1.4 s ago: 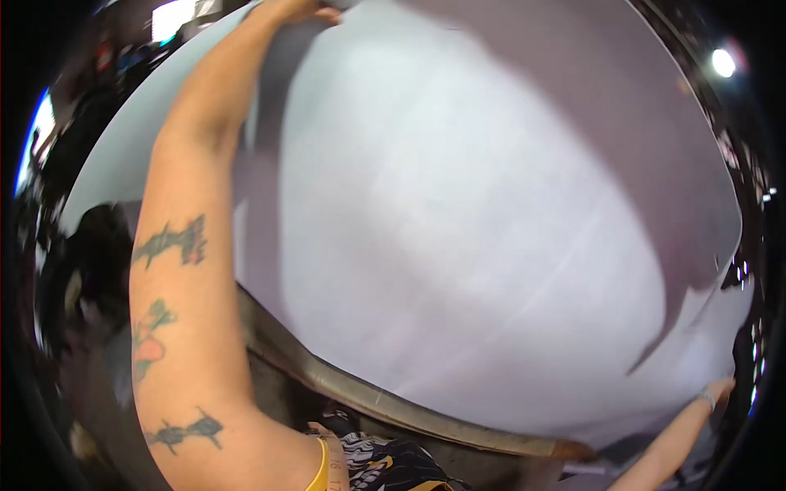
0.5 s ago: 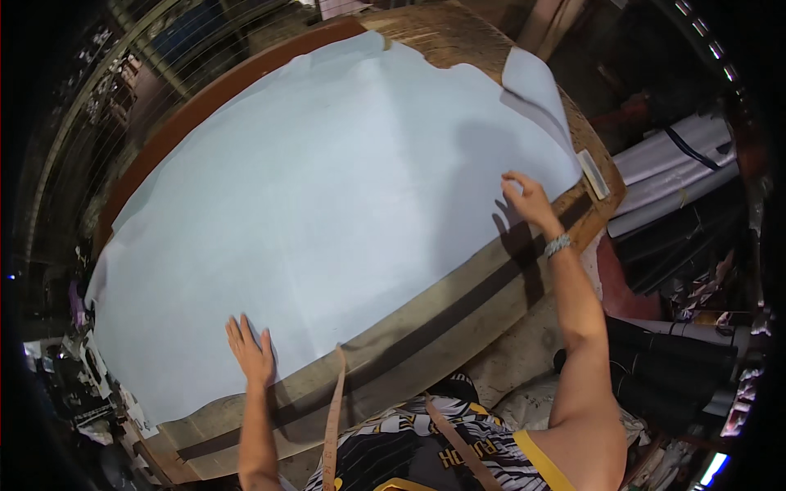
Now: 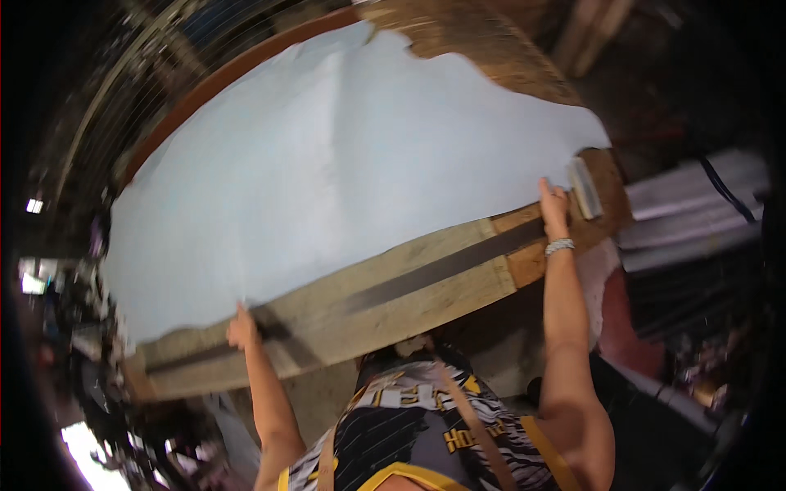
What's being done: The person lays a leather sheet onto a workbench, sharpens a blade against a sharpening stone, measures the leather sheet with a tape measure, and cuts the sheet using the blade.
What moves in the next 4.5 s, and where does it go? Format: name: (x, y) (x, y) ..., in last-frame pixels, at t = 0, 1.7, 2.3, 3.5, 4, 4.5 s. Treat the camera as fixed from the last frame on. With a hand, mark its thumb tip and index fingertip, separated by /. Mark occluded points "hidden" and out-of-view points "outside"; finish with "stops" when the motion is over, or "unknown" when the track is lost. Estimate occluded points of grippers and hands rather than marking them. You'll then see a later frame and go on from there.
pale blue leather sheet: (338, 178) (193, 175) hidden (383, 338) (390, 314) (478, 398)
left hand: (239, 301)/(242, 324) (108, 287)/(115, 284) unknown
right hand: (541, 178)/(556, 186) outside (694, 49)/(678, 40) unknown

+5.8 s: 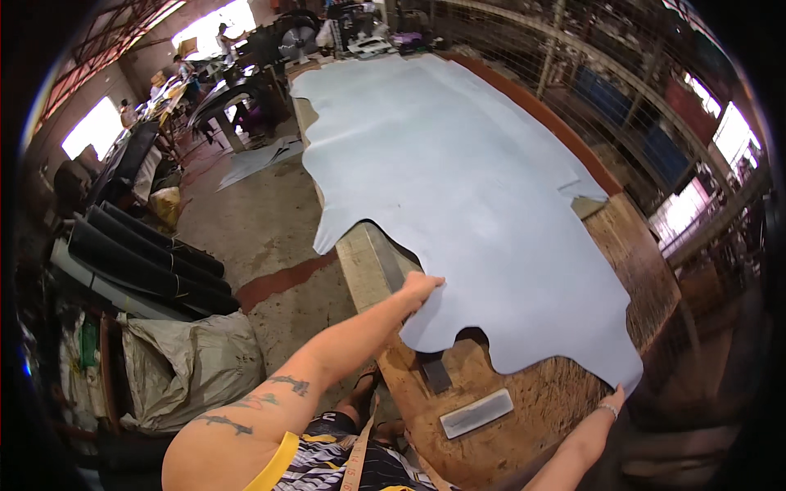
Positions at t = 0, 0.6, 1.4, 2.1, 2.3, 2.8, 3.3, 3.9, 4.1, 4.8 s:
pale blue leather sheet: (467, 196) (517, 242) (479, 264) (438, 172) (463, 179) (482, 186) (473, 230) (477, 259) (497, 297) (507, 318)
blade with teal-wrapped handle: hidden hidden hidden hidden hidden hidden (462, 443) (563, 411) (619, 443) (627, 422)
left hand: (442, 280)/(434, 284) (444, 206)/(439, 214) (498, 405)/(523, 369) (553, 267)/(553, 268) (557, 289)/(555, 284) (550, 301)/(541, 294) (522, 341)/(518, 336) (492, 371)/(488, 368) (479, 388)/(476, 385) (456, 446)/(462, 423)
right hand: (622, 383)/(609, 392) (699, 359)/(704, 367) (687, 351)/(691, 352) (570, 363)/(564, 363) (506, 304)/(513, 303) (505, 297)/(507, 303) (453, 448)/(457, 447) (554, 420)/(545, 429) (600, 446)/(598, 449) (621, 437)/(612, 438)

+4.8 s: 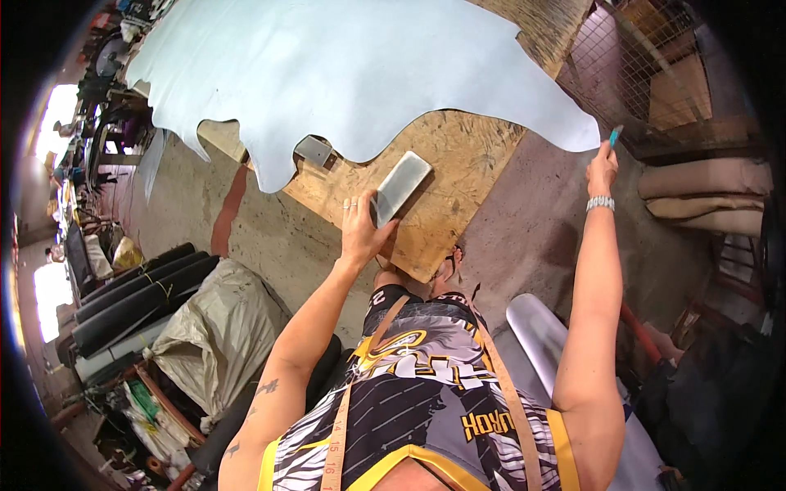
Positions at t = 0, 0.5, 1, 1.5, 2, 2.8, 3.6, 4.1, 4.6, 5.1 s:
pale blue leather sheet: (344, 68) (326, 106) stops
blade with teal-wrapped handle: (613, 139) (439, 177) (433, 196) (426, 185) (447, 150) (434, 159) (445, 143) (451, 139) (436, 155) (433, 151)
left hand: (391, 218)/(373, 189) (409, 211)/(380, 181) (401, 241)/(368, 206) (408, 220)/(378, 197) (369, 276)/(349, 263) (323, 196)/(320, 207) (323, 192)/(320, 205) (324, 192)/(322, 207) (321, 194)/(317, 208) (324, 189)/(321, 202)
right hand: (602, 140)/(594, 147) (455, 184)/(447, 157) (445, 195)/(424, 177) (444, 188)/(430, 169) (442, 164)/(455, 179) (436, 158)/(456, 171) (445, 142)/(465, 159) (457, 137)/(462, 137) (447, 173)/(429, 160) (448, 162)/(431, 148)

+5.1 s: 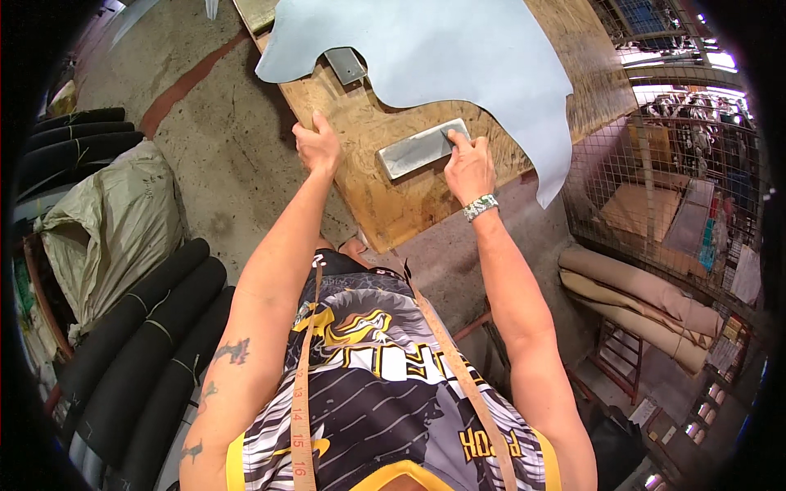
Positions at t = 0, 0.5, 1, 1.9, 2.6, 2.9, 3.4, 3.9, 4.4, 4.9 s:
blade with teal-wrapped handle: (451, 137) (421, 154) (399, 173) (432, 237) (442, 184) (408, 164) (410, 158) (466, 141) (437, 164) (387, 153)
left hand: (317, 112)/(299, 124) (310, 116)/(296, 129) (303, 176)/(294, 167) (434, 210)/(443, 205) (400, 207)/(411, 202) (290, 253)/(293, 255) (239, 269)/(240, 273) (223, 266)/(224, 272) (190, 235)/(192, 240) (218, 242)/(219, 246)
right hand: (458, 154)/(451, 134) (426, 156)/(438, 170) (397, 172)/(413, 179) (430, 211)/(423, 231) (451, 184)/(437, 167) (421, 183)/(410, 161) (424, 180)/(415, 158) (467, 161)/(468, 138) (438, 162)/(445, 184) (377, 161)/(376, 165)

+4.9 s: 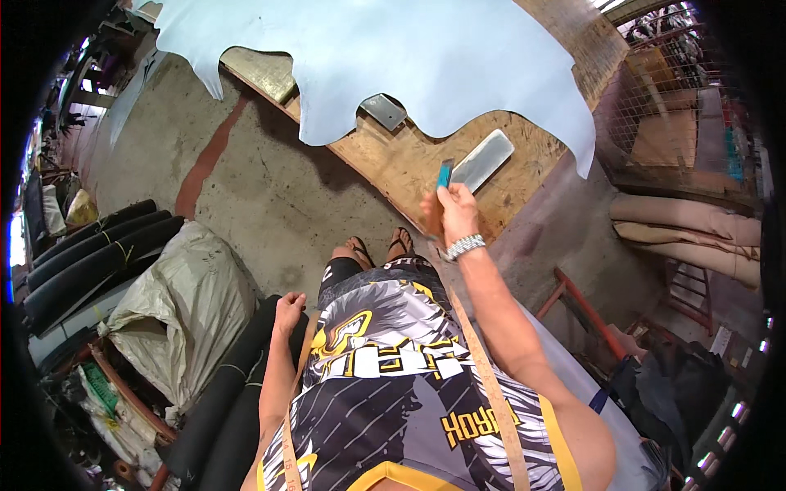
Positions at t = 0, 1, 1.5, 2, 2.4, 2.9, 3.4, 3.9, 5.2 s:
pale blue leather sheet: (381, 49) (381, 49) (381, 49) (381, 49) outside outside outside outside outside
orange tape measure: (290, 448) (113, 273) (90, 183) (89, 98) (89, 98) (89, 98) (89, 98) (89, 98) (104, 41)
left hand: (304, 296)/(305, 299) (72, 252)/(90, 249) (92, 135)/(95, 144) (120, 48)/(121, 51) (141, 6)/(139, 10) unknown
right hand: (439, 187)/(439, 190) (253, 53)/(258, 48) (168, 2)/outside (169, 9)/outside (169, 9)/outside unknown

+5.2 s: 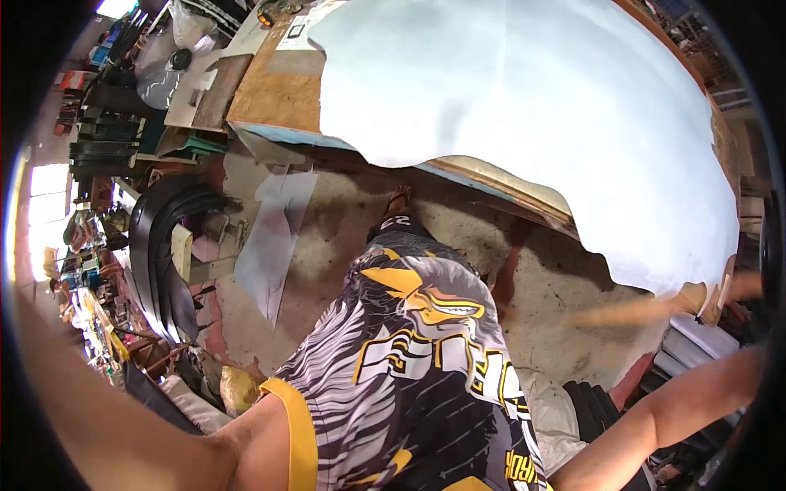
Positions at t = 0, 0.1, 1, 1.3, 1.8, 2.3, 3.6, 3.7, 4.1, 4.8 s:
orange tape measure: (639, 309) (662, 240) (431, 144) (427, 140) (423, 147) (449, 179) (486, 201) (505, 206) (542, 200) (584, 216)
left hand: (530, 462)/(515, 410) (645, 350)/(609, 303) (329, 94)/(320, 99) (324, 86)/(320, 92) (324, 89)/(321, 95) (291, 92)/(288, 101) (294, 77)/(277, 94) (313, 76)/(288, 86) (659, 253)/(657, 249) (665, 264)/(662, 259)

